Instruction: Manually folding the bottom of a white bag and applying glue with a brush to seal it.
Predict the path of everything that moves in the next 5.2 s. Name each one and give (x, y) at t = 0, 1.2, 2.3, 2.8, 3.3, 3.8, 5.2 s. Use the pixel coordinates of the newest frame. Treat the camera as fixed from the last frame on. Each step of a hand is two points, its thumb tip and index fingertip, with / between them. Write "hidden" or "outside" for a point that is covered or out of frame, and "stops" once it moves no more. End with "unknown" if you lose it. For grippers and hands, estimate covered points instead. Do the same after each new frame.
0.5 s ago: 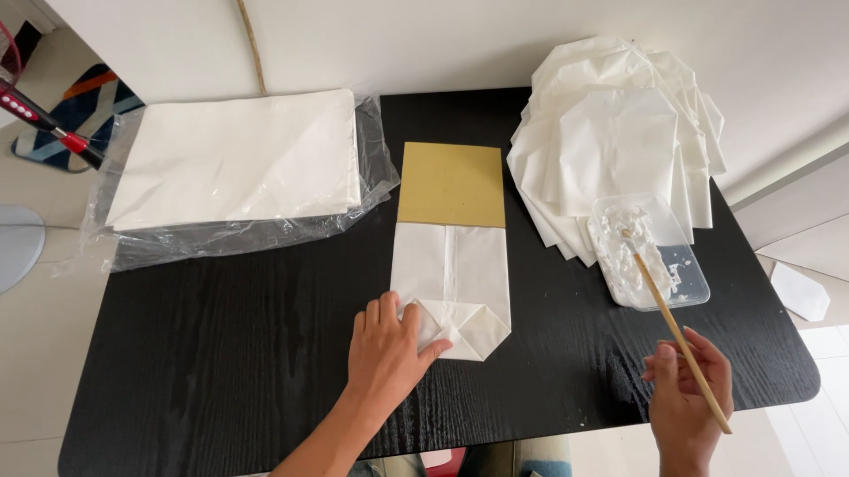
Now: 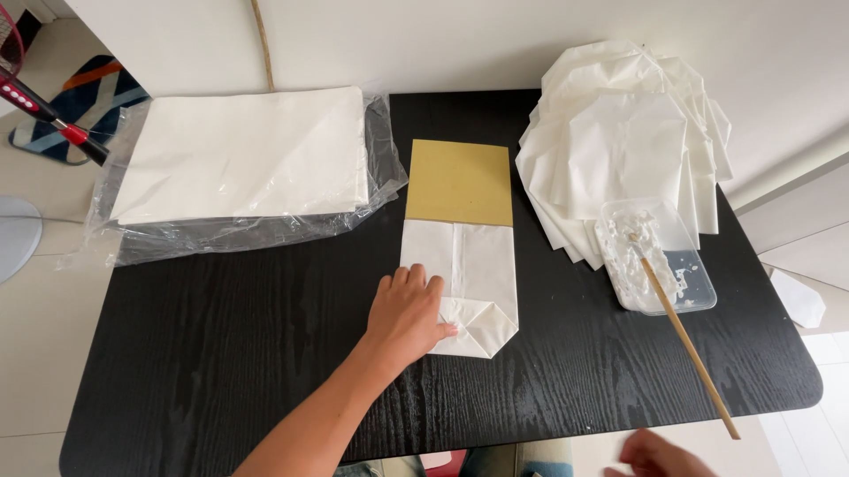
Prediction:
white paper bag: (459, 286) (444, 345) (446, 386) (406, 453) (422, 429) (437, 407) hidden
yellow cardboard template: (459, 186) (453, 234) (427, 303) (435, 359) (450, 348) (453, 315) (451, 279)
left hand: (454, 330)/(430, 296) (469, 466)/(444, 390) (497, 451)/(411, 362) outside unknown
right hand: (601, 475)/(623, 470) (458, 430)/(452, 377) (437, 307)/(446, 306) (409, 314)/(433, 282) (410, 243)/(445, 265) (423, 188)/(456, 232) (423, 168)/(459, 202)

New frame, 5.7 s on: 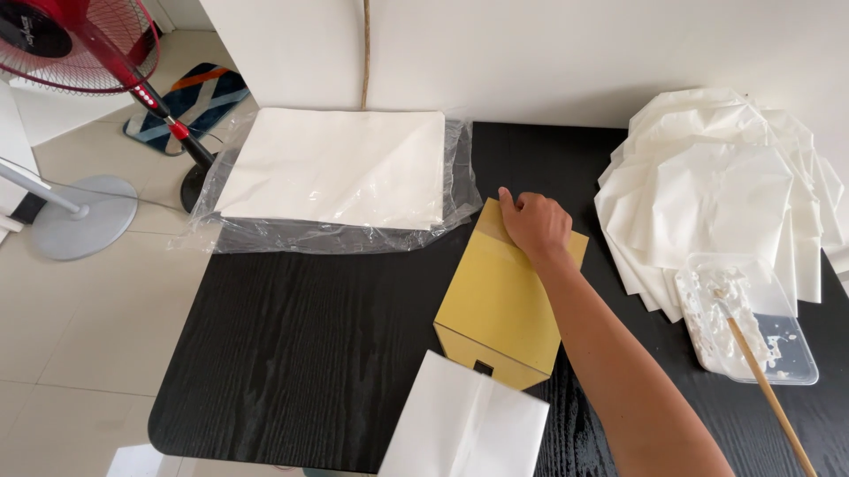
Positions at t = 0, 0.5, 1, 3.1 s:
white paper bag: hidden (452, 363) (545, 372) (791, 199)
yellow cardboard template: (507, 291) (516, 273) stops
right hand: (504, 192)/(526, 225) (572, 191)/(528, 219) (592, 377)/(569, 360) outside/(824, 466)

